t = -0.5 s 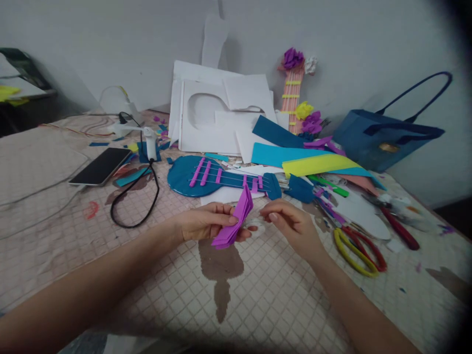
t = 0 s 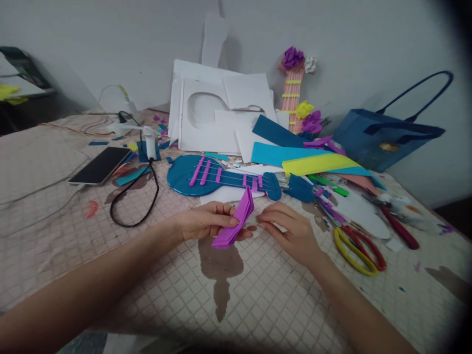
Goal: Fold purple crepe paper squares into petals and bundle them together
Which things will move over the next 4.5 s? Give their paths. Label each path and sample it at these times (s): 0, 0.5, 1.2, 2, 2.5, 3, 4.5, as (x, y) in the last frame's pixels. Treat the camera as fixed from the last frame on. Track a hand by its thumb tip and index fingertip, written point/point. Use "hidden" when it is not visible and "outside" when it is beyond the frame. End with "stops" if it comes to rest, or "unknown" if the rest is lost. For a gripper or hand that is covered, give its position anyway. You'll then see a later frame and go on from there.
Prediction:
folded purple crepe paper: (237, 221) (238, 225) (232, 230) (235, 215) (234, 218) (231, 205) (231, 205)
clear tape roll: (251, 230) (254, 237) (250, 246) (245, 224) (243, 228) (248, 215) (249, 225)
left hand: (240, 225)/(242, 220) (240, 231)/(246, 227) (230, 235)/(240, 235) (236, 218)/(240, 215) (235, 222)/(243, 220) (237, 205)/(230, 208) (236, 205)/(237, 206)
right hand: (263, 223)/(257, 223) (262, 225)/(256, 230) (258, 223)/(259, 233) (263, 212)/(264, 225) (264, 218)/(262, 231) (259, 214)/(257, 223) (262, 210)/(261, 211)

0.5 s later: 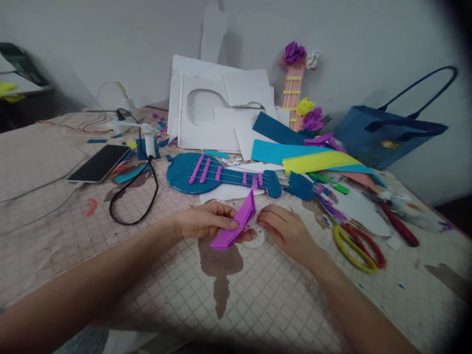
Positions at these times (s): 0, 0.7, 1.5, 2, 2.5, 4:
folded purple crepe paper: (237, 222) (232, 228) (235, 213) (233, 216) (231, 203) (231, 203)
clear tape roll: (254, 235) (250, 244) (245, 222) (243, 226) (248, 213) (249, 223)
left hand: (240, 229)/(246, 225) (230, 233)/(240, 233) (236, 216)/(239, 213) (235, 219)/(242, 218) (236, 203)/(230, 206) (236, 203)/(237, 204)
right hand: (262, 223)/(256, 227) (258, 221)/(258, 231) (263, 210)/(264, 222) (264, 216)/(262, 229) (259, 212)/(257, 221) (262, 208)/(260, 209)

